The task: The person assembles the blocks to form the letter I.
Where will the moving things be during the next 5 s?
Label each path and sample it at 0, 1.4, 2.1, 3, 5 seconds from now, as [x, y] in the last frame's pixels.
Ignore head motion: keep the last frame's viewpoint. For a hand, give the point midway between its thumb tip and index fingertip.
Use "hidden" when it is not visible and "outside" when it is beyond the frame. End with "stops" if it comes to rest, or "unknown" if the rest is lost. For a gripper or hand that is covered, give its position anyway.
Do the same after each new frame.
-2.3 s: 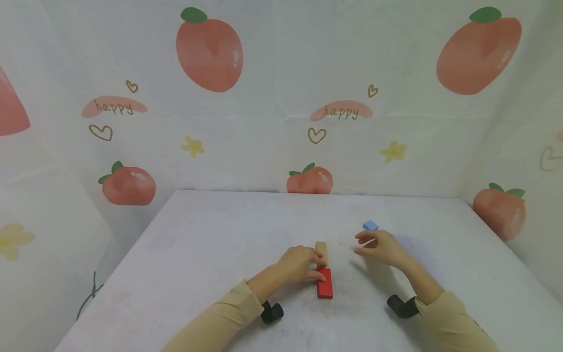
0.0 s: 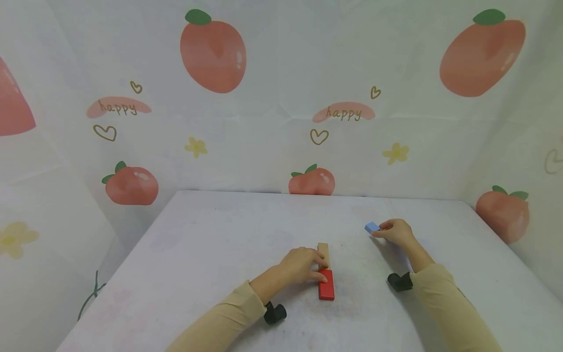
small blue block: [372, 228] [372, 228] [367, 228] [360, 227] [345, 231]
right hand: [377, 233] [377, 233] [373, 232] [364, 232] [349, 236]

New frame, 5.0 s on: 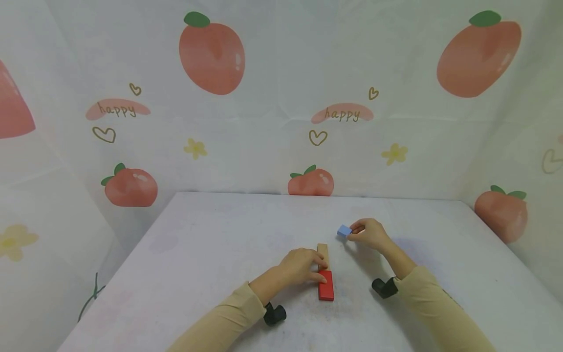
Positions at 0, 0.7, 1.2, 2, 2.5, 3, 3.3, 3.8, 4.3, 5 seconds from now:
small blue block: [344, 232] [339, 233] [337, 234] [333, 235] [330, 236] [329, 236] [327, 236] stops
right hand: [348, 237] [344, 238] [341, 239] [336, 240] [334, 239] [332, 239] [331, 239] [329, 240] stops

